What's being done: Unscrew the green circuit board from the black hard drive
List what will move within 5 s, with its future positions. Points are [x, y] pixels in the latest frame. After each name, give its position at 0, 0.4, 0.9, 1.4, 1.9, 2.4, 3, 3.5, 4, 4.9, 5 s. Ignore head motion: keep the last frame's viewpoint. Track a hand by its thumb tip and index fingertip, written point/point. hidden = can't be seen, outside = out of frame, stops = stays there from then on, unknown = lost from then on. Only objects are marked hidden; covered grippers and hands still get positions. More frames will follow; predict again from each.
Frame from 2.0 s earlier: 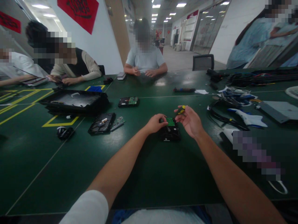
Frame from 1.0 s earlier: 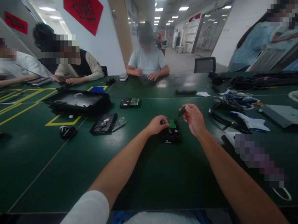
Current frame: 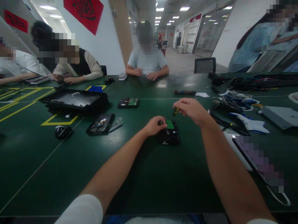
right hand: [174, 104]/[176, 106] [173, 100]/[173, 105] [174, 100]/[173, 104] [174, 102]/[177, 104] [176, 100]/[178, 101] [174, 105]/[172, 101] [173, 104]/[173, 101] [174, 103]/[173, 101] [174, 103]/[173, 102] [175, 102]/[175, 100] [176, 102]/[176, 100]

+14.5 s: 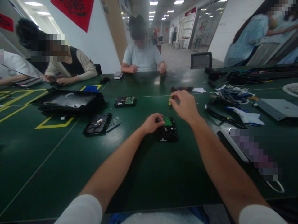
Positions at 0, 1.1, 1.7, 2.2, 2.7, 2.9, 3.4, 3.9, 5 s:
right hand: [172, 100]/[171, 97] [171, 100]/[171, 97] [172, 100]/[173, 97] [172, 100]/[172, 97] [171, 100]/[171, 97] [170, 100]/[172, 97] [168, 95]/[169, 100] [171, 93]/[169, 101] [171, 93]/[169, 100]

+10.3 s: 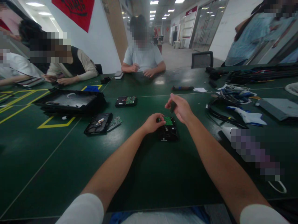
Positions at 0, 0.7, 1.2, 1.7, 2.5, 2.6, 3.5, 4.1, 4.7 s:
right hand: [171, 93]/[170, 101] [178, 89]/[171, 102] [172, 93]/[170, 102] [179, 89]/[170, 101] [176, 90]/[167, 101] [174, 91]/[167, 98] [172, 93]/[168, 99] stops

